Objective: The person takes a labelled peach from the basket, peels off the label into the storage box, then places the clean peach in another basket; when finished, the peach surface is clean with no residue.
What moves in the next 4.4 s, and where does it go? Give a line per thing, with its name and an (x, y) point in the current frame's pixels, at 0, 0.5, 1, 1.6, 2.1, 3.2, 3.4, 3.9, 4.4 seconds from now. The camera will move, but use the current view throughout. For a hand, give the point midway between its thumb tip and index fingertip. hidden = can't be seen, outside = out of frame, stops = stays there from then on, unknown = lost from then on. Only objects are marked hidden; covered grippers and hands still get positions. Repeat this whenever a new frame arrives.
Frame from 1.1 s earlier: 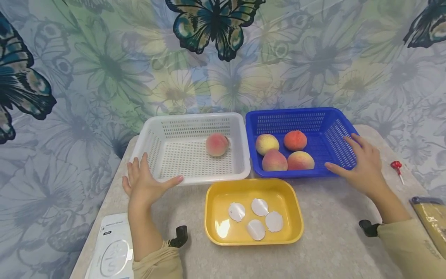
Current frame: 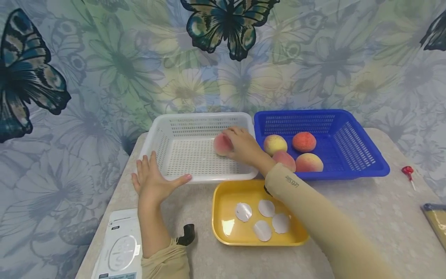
pink peach: (224, 144) (223, 145) (219, 148) (214, 153) (212, 154) (212, 151) (212, 150) (217, 148) (221, 153)
round black and yellow label with white back: hidden hidden hidden hidden (219, 154) (214, 150) (214, 148) (222, 147) (228, 152)
right hand: (218, 143) (215, 144) (211, 147) (205, 153) (204, 153) (208, 150) (207, 150) (213, 149) (220, 154)

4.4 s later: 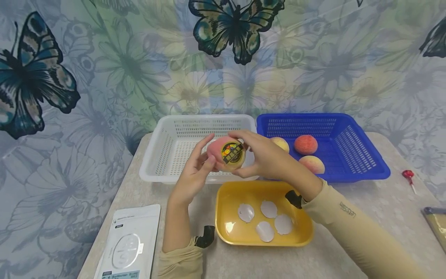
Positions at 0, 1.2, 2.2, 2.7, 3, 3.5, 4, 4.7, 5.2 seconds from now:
pink peach: (226, 153) (221, 152) (219, 151) (220, 152) (219, 152) (215, 151) stops
round black and yellow label with white back: (233, 153) (230, 151) (229, 150) (231, 152) (231, 153) (239, 156) (248, 215) (233, 225) (233, 228)
right hand: (225, 154) (239, 157) (227, 149) (230, 152) (231, 150) (243, 162) (246, 213) (233, 230) (233, 235)

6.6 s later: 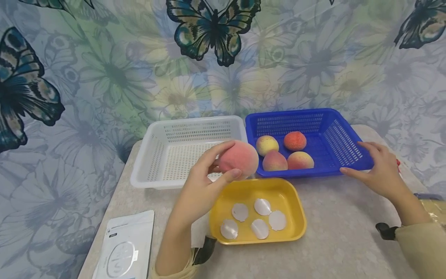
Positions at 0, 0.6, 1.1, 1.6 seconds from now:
pink peach: (238, 160) (303, 153) (332, 144) (338, 149)
left hand: (232, 157) (303, 149) (332, 140) (338, 146)

